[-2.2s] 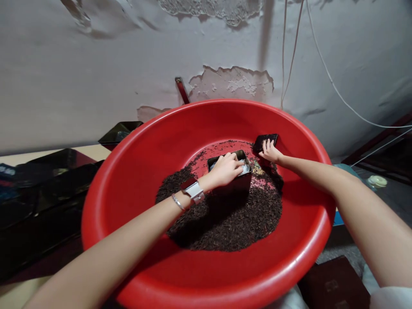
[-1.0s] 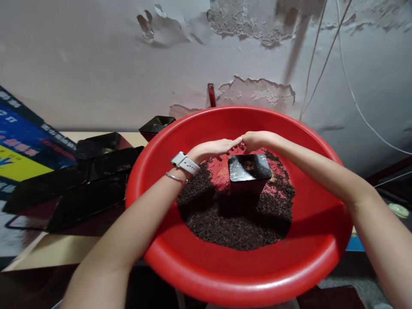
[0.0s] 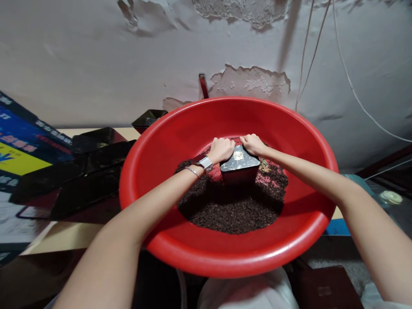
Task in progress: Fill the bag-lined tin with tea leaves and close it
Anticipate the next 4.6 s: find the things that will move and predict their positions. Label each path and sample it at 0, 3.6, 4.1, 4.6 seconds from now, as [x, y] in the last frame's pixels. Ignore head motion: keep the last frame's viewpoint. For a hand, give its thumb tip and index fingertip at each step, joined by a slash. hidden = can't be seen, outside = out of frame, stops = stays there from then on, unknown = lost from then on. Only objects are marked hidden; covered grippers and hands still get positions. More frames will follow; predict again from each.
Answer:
dark red tea tin: [240, 173] [357, 204] stops
black tin lid: [239, 159] [359, 198] stops
right hand: [241, 137]/[243, 146] [379, 255]/[362, 233] unknown

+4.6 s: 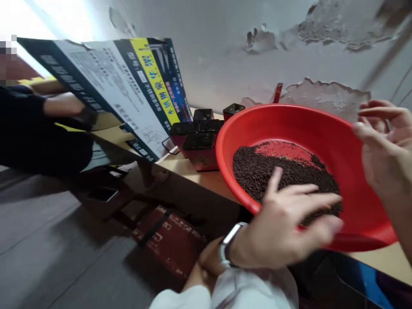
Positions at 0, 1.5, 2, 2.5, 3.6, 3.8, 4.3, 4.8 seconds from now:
red tea tin with gold label: [203, 154] [296, 149] [300, 169] [288, 185] [291, 192] [290, 189] [290, 167] [289, 158]
black tin lid with gold emblem: [200, 140] [296, 115] [304, 160] [305, 159] [295, 166] [294, 165] [294, 149] [296, 137]
left hand: [329, 211]/[343, 186] [306, 140]/[295, 133] [304, 171]/[300, 166] [305, 171]/[291, 169] [285, 187]/[286, 176] [284, 184]/[283, 178] [283, 162]/[286, 159] [291, 152]/[288, 150]

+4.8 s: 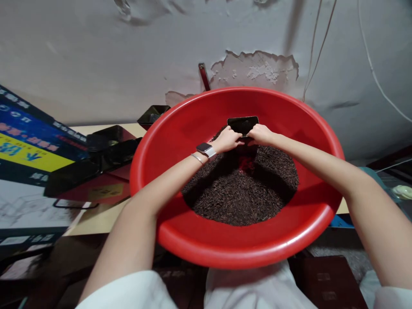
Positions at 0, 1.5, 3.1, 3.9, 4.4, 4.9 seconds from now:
red tea tin with gold label: [245, 150] [268, 159] [256, 192] [247, 162] [249, 173] [249, 170]
black tin lid with gold emblem: [243, 125] [269, 137] [254, 169] [244, 139] [249, 158] [247, 155]
left hand: [243, 144]/[240, 142] [267, 154]/[267, 153] [249, 191]/[249, 194] [246, 157]/[248, 155] [245, 175]/[244, 175] unknown
right hand: [249, 145]/[248, 139] [273, 157]/[272, 151] [261, 189]/[262, 191] [253, 159]/[252, 153] unknown

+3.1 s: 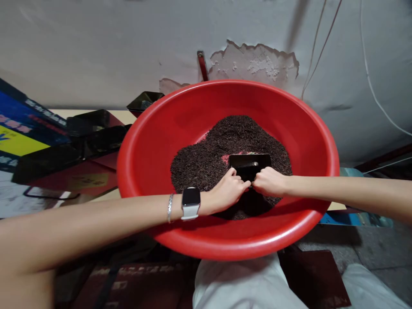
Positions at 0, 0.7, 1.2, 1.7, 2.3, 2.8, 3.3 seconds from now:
red tea tin with gold label: [251, 187] [243, 157] [245, 168] [244, 165] [244, 160] [244, 160] [242, 165]
black tin lid with gold emblem: [250, 165] [242, 133] [245, 153] [244, 149] [263, 119] [266, 142] hidden
left hand: [244, 185]/[244, 189] [243, 152]/[244, 150] [241, 170]/[239, 169] unknown
right hand: [256, 184]/[257, 187] [249, 154]/[248, 148] unknown

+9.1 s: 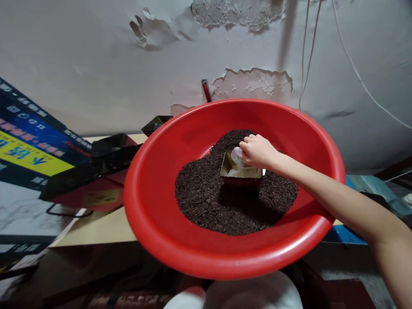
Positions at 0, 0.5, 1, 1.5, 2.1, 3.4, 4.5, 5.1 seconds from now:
clear plastic liner bag: [241, 161] [244, 157] [246, 153] [246, 156] [245, 154] [243, 157] [244, 167] [242, 162]
right hand: [240, 151]/[243, 151] [249, 148]/[248, 152] [243, 141]/[246, 141] [242, 141]/[246, 141] [244, 141]/[247, 144] [263, 146]/[263, 141] [260, 182]/[253, 162] [253, 184]/[253, 148]

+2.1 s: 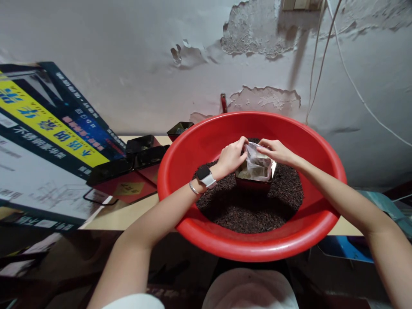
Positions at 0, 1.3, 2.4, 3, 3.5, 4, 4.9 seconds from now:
clear plastic liner bag: [257, 160] [254, 163] [254, 171] [253, 167] stops
left hand: [245, 153]/[248, 145] [232, 165]/[240, 154] [245, 185]/[248, 160] [246, 181]/[243, 155] [248, 180]/[241, 155] [249, 180]/[245, 157] [248, 180]/[248, 161]
right hand: [257, 149]/[259, 151] [272, 154]/[273, 150] [268, 186]/[262, 168] [262, 187]/[263, 155] [266, 158]/[261, 165] [270, 161]/[269, 160] [271, 178]/[271, 181]

